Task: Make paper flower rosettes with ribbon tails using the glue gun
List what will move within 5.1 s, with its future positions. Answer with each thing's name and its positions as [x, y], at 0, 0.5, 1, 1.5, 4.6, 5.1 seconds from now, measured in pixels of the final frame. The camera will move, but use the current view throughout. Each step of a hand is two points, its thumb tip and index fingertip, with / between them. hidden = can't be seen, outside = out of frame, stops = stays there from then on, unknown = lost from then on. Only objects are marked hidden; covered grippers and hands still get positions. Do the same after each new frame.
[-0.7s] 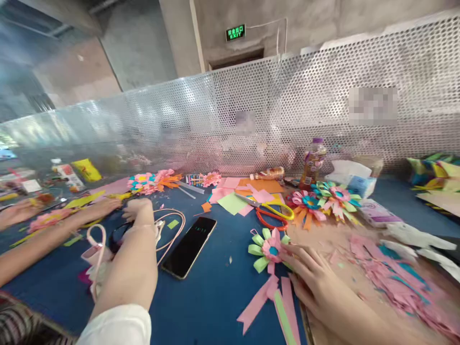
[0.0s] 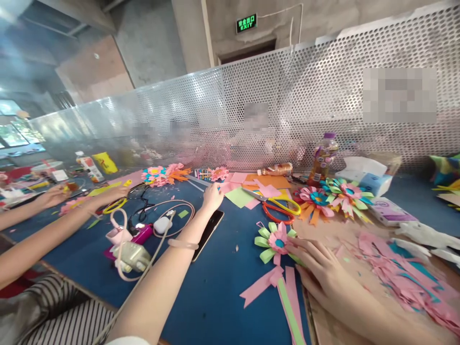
left hand: [223, 187]/[221, 183] [231, 193]/[230, 189] [222, 197]/[217, 192] [213, 191]/[213, 193] unknown

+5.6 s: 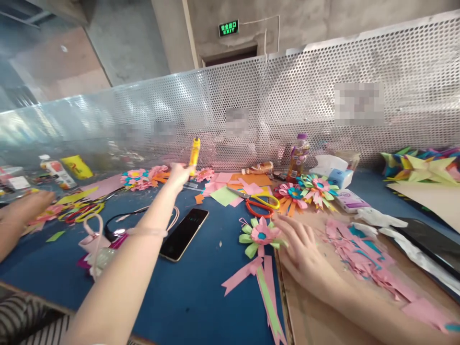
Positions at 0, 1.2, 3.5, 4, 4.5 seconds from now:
yellow hot glue gun: [195, 155] [259, 178] [309, 245] [311, 245] [320, 242]
left hand: [196, 162]/[197, 163] [243, 231]/[244, 228] unknown
right hand: [284, 248]/[272, 225] [245, 187]/[236, 186] [296, 254]/[318, 274] [301, 256]/[323, 277] [307, 250]/[323, 276]

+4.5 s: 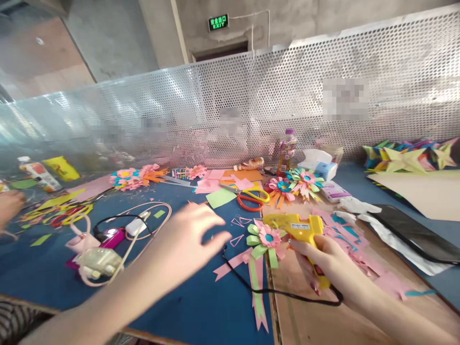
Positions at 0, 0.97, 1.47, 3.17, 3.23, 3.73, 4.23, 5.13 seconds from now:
yellow hot glue gun: [300, 229] [303, 261] [306, 262] hidden hidden hidden [150, 191] [150, 191]
small pink paper petal loop: [236, 241] [239, 239] [241, 239] [182, 138] [190, 139] [207, 144] [208, 149] [272, 205]
left hand: [153, 250]/[155, 244] [236, 241]/[235, 243] [235, 241]/[237, 243] [183, 139]/[181, 143] [192, 142]/[190, 145] [210, 147]/[206, 150] [212, 151]/[207, 155] [269, 209]/[269, 209]
right hand: [289, 237]/[303, 260] [283, 266]/[276, 259] [287, 264]/[274, 256] unknown

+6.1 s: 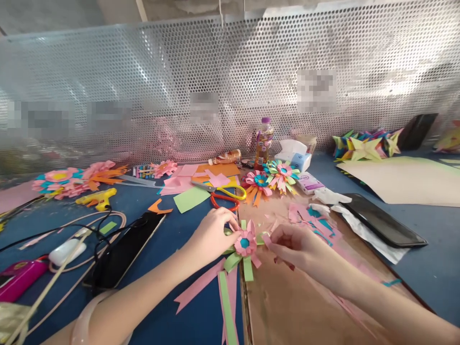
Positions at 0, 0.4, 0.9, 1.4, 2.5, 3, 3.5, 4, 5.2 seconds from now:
pink and green paper flower with blue center: [244, 243] [241, 229] [242, 230] [244, 233] [246, 232] [246, 233] [246, 234] [245, 234] [217, 231]
left hand: [239, 232]/[237, 234] [235, 216]/[233, 220] [236, 218]/[233, 220] [238, 221]/[236, 224] [239, 221]/[237, 226] [239, 222]/[238, 227] [240, 223]/[239, 227] [240, 224]/[237, 227] [215, 208]/[217, 186]
right hand: [266, 243]/[270, 252] [269, 244]/[267, 251] [265, 239]/[265, 248] [263, 240]/[264, 247] [264, 237]/[265, 239] [263, 237]/[266, 227] [263, 236]/[266, 221] [265, 237]/[265, 224] [231, 222]/[230, 232]

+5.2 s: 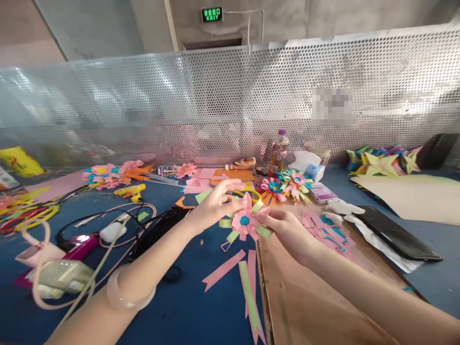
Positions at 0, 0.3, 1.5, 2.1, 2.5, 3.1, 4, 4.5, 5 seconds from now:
pink and green paper flower with blue center: [244, 220] [250, 206] [253, 210] [254, 211] [254, 210] [258, 221] [259, 225] stops
left hand: [243, 201]/[243, 185] [247, 209]/[236, 190] [251, 217]/[237, 189] [251, 216]/[239, 191] [251, 216]/[240, 192] [254, 225]/[256, 215] [245, 228]/[257, 221] [249, 233]/[258, 223] [248, 232]/[258, 224]
right hand: [256, 215]/[254, 223] [263, 203]/[261, 212] [260, 215]/[263, 216] [258, 215]/[263, 215] [259, 214]/[261, 214] [267, 225]/[267, 214] [272, 223]/[264, 218] [272, 223]/[263, 220] [269, 224]/[264, 222]

